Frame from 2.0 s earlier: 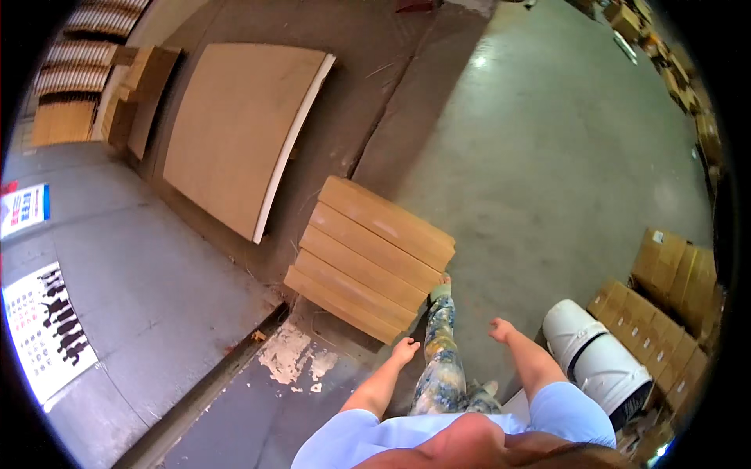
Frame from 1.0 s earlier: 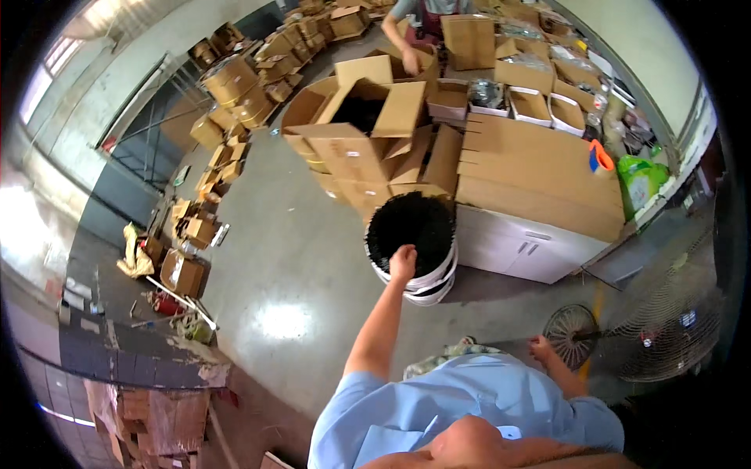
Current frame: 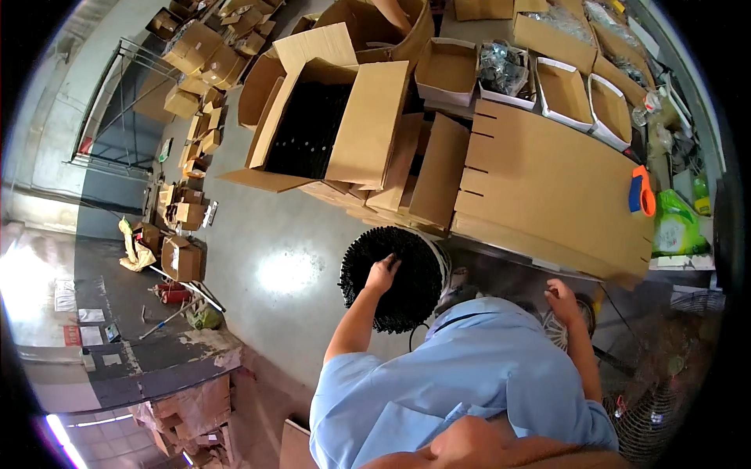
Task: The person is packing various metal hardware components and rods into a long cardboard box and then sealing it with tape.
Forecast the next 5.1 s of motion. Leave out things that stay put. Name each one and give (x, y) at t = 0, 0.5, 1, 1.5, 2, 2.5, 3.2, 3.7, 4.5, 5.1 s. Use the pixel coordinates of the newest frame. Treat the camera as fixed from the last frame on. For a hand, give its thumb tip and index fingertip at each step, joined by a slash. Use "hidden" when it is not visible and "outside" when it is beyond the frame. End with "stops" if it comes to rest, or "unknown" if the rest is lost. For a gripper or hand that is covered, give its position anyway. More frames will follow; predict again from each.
bunch of thin black rods: (392, 264) (393, 254) (544, 180) (538, 176) (542, 179) (538, 178) (547, 181) (549, 170) stops
bundle of flat black metal brackets: hidden hidden hidden hidden hidden (370, 83) (542, 225) (542, 225) (546, 166) (540, 158)
left hand: (400, 262)/(395, 256) (396, 250)/(397, 245) (603, 200)/(596, 190) (466, 111)/(462, 100) (299, 161)/(287, 159) (361, 144)/(346, 140) (489, 187)/(480, 156) (500, 164)/(485, 129) (520, 168)/(529, 153) (504, 97)/(503, 74)
right hand: (546, 296)/(549, 284) (567, 262)/(565, 241) (613, 211)/(615, 196) (583, 199)/(587, 178) (598, 201)/(590, 189) (583, 197)/(586, 180) (586, 202)/(588, 182) (587, 198)/(598, 182) (588, 198)/(598, 183) (584, 145)/(589, 134)

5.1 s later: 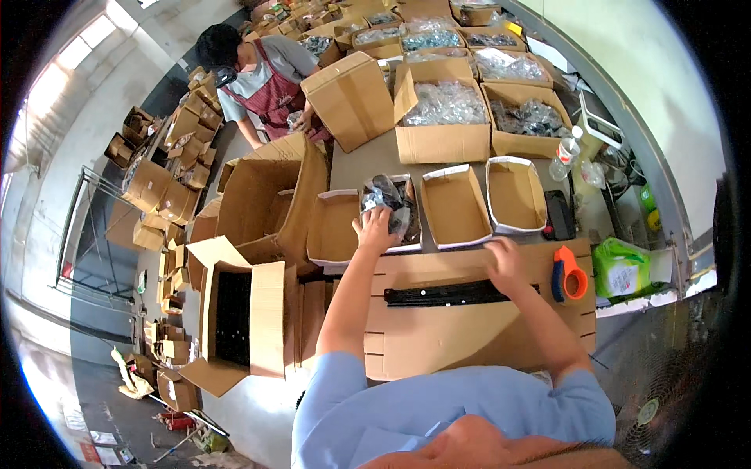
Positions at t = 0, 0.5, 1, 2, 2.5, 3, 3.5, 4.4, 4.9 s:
clear bag of round black parts: (383, 199) (363, 259) (497, 318) (536, 301) (528, 298) stops
small clear bag of metal parts: (401, 202) (387, 186) (530, 274) hidden hidden hidden hidden hidden hidden
clear bag of round black parts: hidden hidden hidden hidden hidden hidden (398, 201) (376, 214) (382, 208)
orange and blue tape dispenser: (568, 276) (568, 276) (568, 276) (585, 215) (599, 217) stops
white cardboard tray: (516, 195) (516, 195) (516, 195) (516, 195) (516, 195) (538, 194) (587, 196) (512, 194) (518, 190)
left hand: (396, 236)/(390, 211) (383, 264)/(362, 255) (489, 299)/(486, 287) (518, 317)/(514, 289) (436, 267)/(426, 250) (447, 249)/(437, 238) (458, 251)/(446, 246) (388, 230)/(372, 220) (389, 209)/(377, 199)
right hand: (485, 260)/(489, 245) (393, 202)/(381, 191) (538, 280)/(536, 276) (580, 235)/(577, 223) (548, 222)/(550, 214) (553, 236)/(552, 231) (581, 243)/(585, 237) (538, 240)/(538, 234) (539, 233)/(536, 221)

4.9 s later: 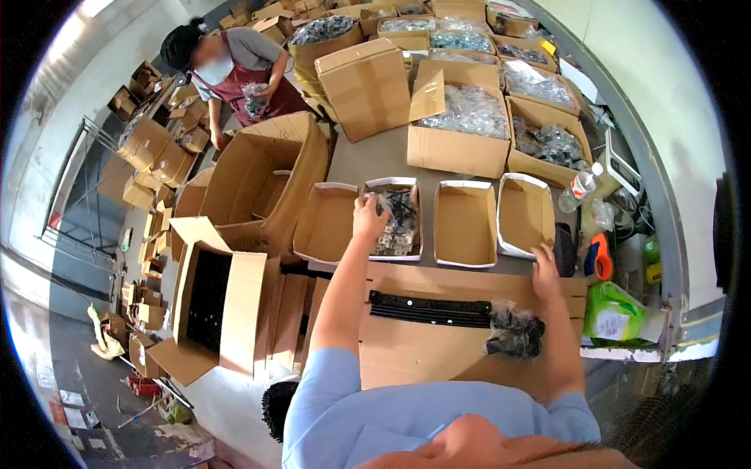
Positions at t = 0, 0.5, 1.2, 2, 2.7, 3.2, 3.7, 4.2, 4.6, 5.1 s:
clear bag of round black parts: (380, 209) (458, 257) (531, 333) (548, 333) stops
bunch of black wire hooks: (401, 209) (401, 209) (396, 206) (372, 194) (454, 340) (516, 322) (509, 324) (531, 329) stops
white cardboard tray: (393, 219) (393, 219) (393, 219) (393, 219) (393, 219) (393, 219) (393, 219) (394, 216) (387, 236) (433, 322)
clear bag of silver hardware: hidden hidden hidden (395, 216) (395, 216) (395, 216) (395, 216) (393, 211) (385, 227) (438, 352)
clear bag of mixed fittings: hidden hidden hidden hidden (389, 237) (389, 237) (389, 237) (392, 233) (387, 251) (405, 336)
left hand: (387, 210)/(376, 197) (449, 250)/(447, 253) (396, 216)/(379, 204) (368, 186)/(380, 191) (426, 292)/(432, 304) (489, 367)/(492, 334) (400, 381)/(430, 356) (404, 382)/(432, 359) (401, 388)/(436, 361) (404, 383)/(418, 369)
right hand: (538, 263)/(536, 251) (488, 306)/(504, 279) (552, 322)/(560, 315) (535, 299)/(542, 287) (501, 314)/(448, 327) (515, 337)/(521, 315) (509, 338)/(518, 308) (414, 240)/(411, 241) (421, 265)/(414, 273) (480, 340)/(488, 315)

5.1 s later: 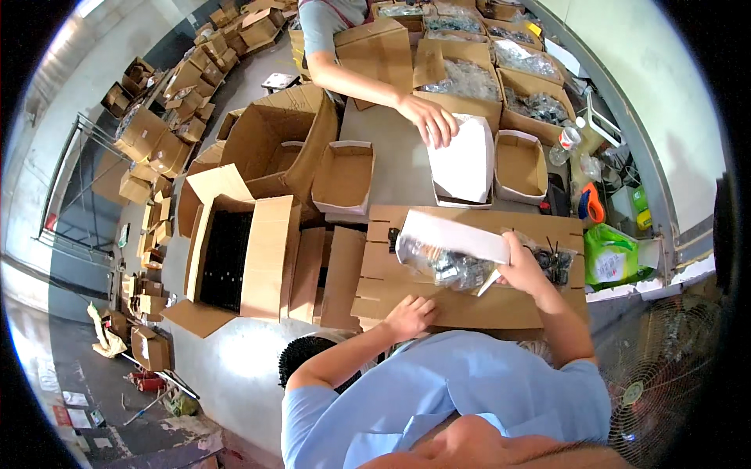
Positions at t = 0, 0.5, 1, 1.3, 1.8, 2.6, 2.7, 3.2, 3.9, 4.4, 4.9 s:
white cardboard tray: (454, 244) (454, 273) (454, 244) (395, 223) (394, 167) (410, 163) (406, 164) stops
clear bag of silver hardware: (462, 271) (457, 283) (453, 294) (458, 294) (451, 278) (442, 282) (441, 283) (457, 275) (510, 253) (493, 274) (508, 261)
clear bag of mixed fittings: (429, 260) (421, 274) (414, 285) (434, 293) (419, 274) (415, 274) (415, 275) (418, 267) (441, 260) (433, 261) (433, 260)
left hand: (425, 326)/(437, 310) (423, 329)/(439, 307) (427, 330)/(452, 299) (428, 333)/(454, 300) (428, 325)/(454, 299) (427, 333)/(452, 300) (429, 333)/(453, 300) (421, 333)/(438, 292) (433, 293)/(437, 277) (436, 303)/(449, 289) (448, 302)/(457, 262)
right hand: (495, 268)/(499, 245) (491, 302)/(503, 284) (490, 281)/(518, 260) (454, 236)/(453, 238) (430, 170)/(412, 191) (442, 176)/(417, 184) (437, 173)/(421, 182) (473, 289)/(462, 279) (493, 246)/(493, 233) (470, 272)/(476, 264) (490, 257)/(497, 249)

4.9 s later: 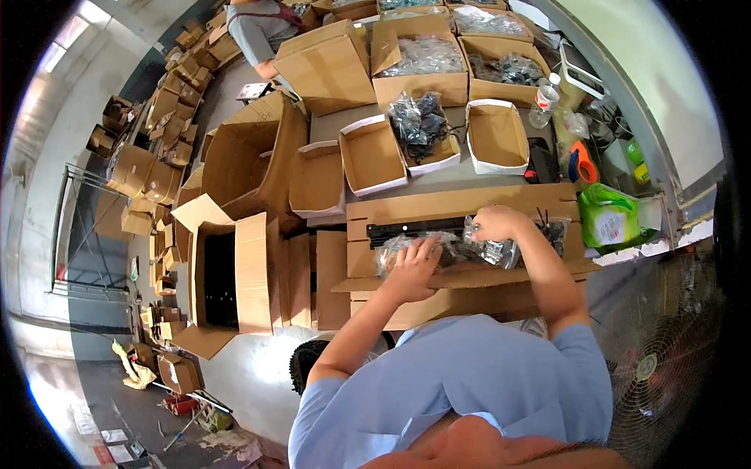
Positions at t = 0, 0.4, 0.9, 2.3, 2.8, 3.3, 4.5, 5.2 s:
clear bag of silver hardware: (490, 243) (441, 238) (432, 255) hidden hidden hidden hidden hidden
long fold-up cardboard box: (464, 243) (463, 243) (469, 243) (476, 232) (474, 232) (479, 234) stops
left hand: (437, 291)/(441, 249) (454, 295)/(448, 262) (430, 297)/(426, 268) (436, 259)/(424, 241) (429, 275)/(443, 234) (440, 283)/(456, 240) (449, 283)/(454, 240) (452, 278)/(466, 247)
right hand: (475, 238)/(484, 229) (419, 222)/(424, 219) (419, 230)/(423, 219) (492, 254)/(503, 231) (522, 271)/(517, 228) (528, 257)/(534, 227) (547, 246)/(551, 235) (524, 277)/(518, 229)

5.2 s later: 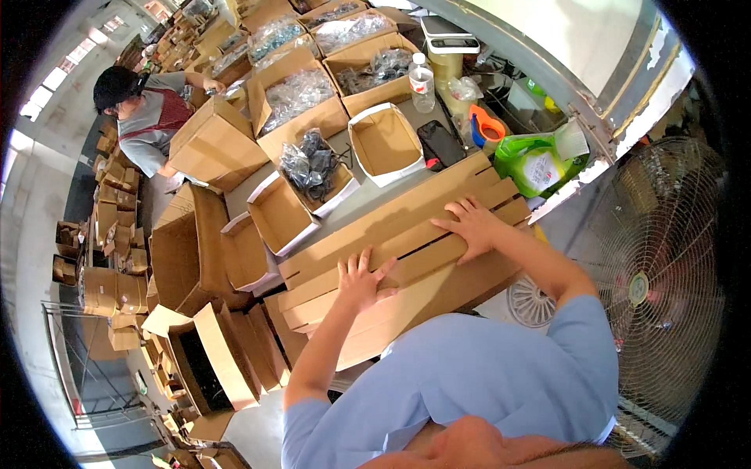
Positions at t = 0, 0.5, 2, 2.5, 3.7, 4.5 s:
orange and blue tape dispenser: (486, 127) (483, 121) (480, 252) (503, 285) (332, 305) (318, 281)
long fold-up cardboard box: (405, 246) (407, 251) (402, 256) (408, 243) (387, 255) (378, 265)
left hand: (393, 295)/(394, 262) (440, 282)/(442, 248) (467, 263)/(459, 233) (470, 257)/(459, 217) (354, 310)/(345, 288) (358, 310)/(350, 286)
right hand: (464, 264)/(436, 223) (474, 153)/(467, 142) (477, 242)/(472, 227) (502, 266)/(496, 259) (335, 265)/(343, 262) (322, 250)/(332, 248)

